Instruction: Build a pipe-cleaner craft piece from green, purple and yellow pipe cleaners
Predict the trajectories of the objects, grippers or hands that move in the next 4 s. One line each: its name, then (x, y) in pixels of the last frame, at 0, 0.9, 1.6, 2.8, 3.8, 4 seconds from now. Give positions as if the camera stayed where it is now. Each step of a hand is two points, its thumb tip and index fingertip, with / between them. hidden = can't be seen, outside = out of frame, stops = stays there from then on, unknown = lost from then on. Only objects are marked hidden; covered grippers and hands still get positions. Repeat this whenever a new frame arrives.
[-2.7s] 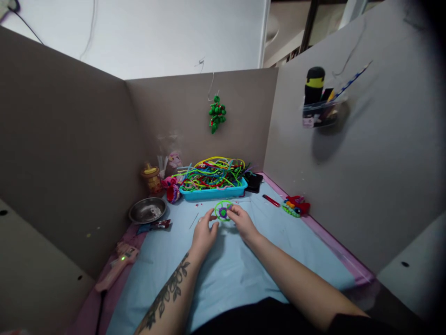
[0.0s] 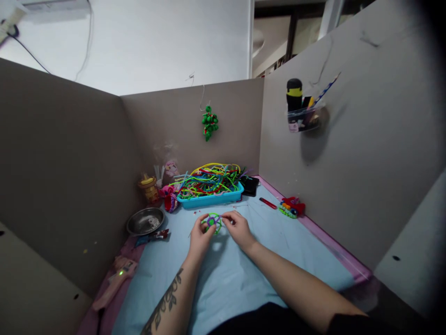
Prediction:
right hand: (224, 219)/(221, 218) (219, 225)/(219, 227) (220, 227)/(219, 224) (219, 226)/(214, 227) (219, 227)/(219, 229) (219, 224)/(221, 228)

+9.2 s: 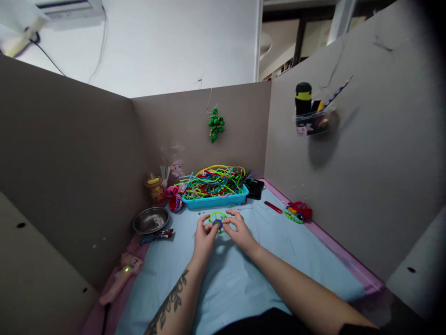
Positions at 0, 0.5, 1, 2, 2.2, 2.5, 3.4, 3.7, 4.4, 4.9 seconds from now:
left hand: (218, 225)/(210, 217) (217, 225)/(210, 215) (218, 226)/(211, 215) (220, 227)/(212, 216) (219, 226)/(210, 214) (215, 224)/(209, 215) (222, 232)/(222, 222) stops

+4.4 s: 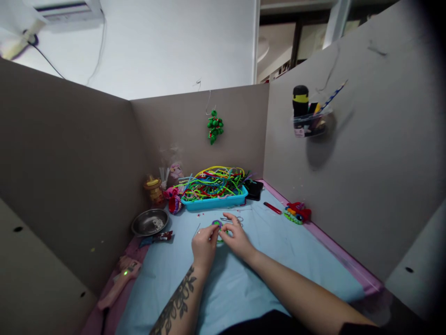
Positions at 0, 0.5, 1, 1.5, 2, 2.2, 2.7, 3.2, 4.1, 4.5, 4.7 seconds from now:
green and purple pipe-cleaner craft piece: (218, 231) (219, 228) (221, 224) (221, 227) (212, 224) (210, 224) (205, 224) (209, 228) (202, 224) (209, 228) (208, 231)
yellow pipe cleaner: hidden hidden hidden hidden hidden hidden hidden hidden (198, 185) (219, 208) (220, 212)
left hand: (218, 231)/(219, 227) (218, 231)/(220, 226) (218, 230)/(214, 219) (219, 227)/(214, 220) (209, 224)/(206, 220) (209, 226)/(205, 220) (203, 224)/(197, 221) (205, 225)/(201, 224) (202, 226)/(194, 221) (205, 222)/(205, 221) (204, 221)/(204, 220)
right hand: (221, 232)/(221, 234) (225, 224)/(224, 225) (223, 224)/(225, 230) (222, 227)/(224, 231) (230, 214)/(229, 214) (226, 204)/(227, 206) (206, 195)/(204, 195) (220, 189)/(219, 189) (211, 182)/(205, 183) (234, 203)/(231, 205) (239, 208)/(235, 210)

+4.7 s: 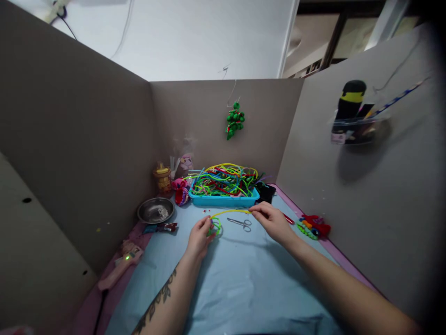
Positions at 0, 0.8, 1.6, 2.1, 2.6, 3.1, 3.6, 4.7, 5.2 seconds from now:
green and purple pipe-cleaner craft piece: (215, 229) (222, 221) (229, 229) stops
yellow pipe cleaner: (231, 211) (269, 246) (275, 248) (276, 247) (273, 242) (273, 240) (272, 239) (271, 242) (270, 244)
left hand: (212, 219)/(211, 217) (225, 227)/(224, 221) (229, 234)/(227, 224) stops
right hand: (253, 212)/(248, 212) (229, 228)/(225, 227) (236, 229)/(232, 231) (236, 229)/(232, 230) (238, 230)/(232, 232) stops

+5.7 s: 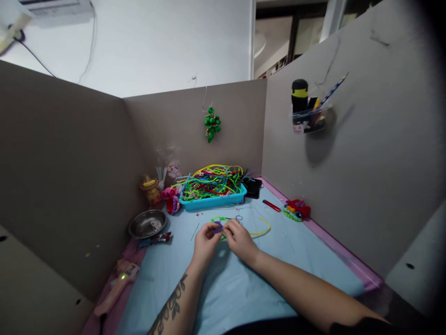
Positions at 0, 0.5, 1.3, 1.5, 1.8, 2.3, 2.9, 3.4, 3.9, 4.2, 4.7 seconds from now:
yellow pipe cleaner: (257, 234) (256, 233) (255, 224) (256, 226) (258, 231) stops
left hand: (223, 233)/(218, 227) (221, 233)/(217, 227) (221, 231)/(219, 231) (221, 232)/(219, 231) (216, 229)/(212, 224) (221, 229)/(212, 225) (221, 229)/(212, 221) (220, 228)/(213, 224) (223, 233)/(217, 228) (223, 231)/(217, 226) (221, 228)/(214, 223)

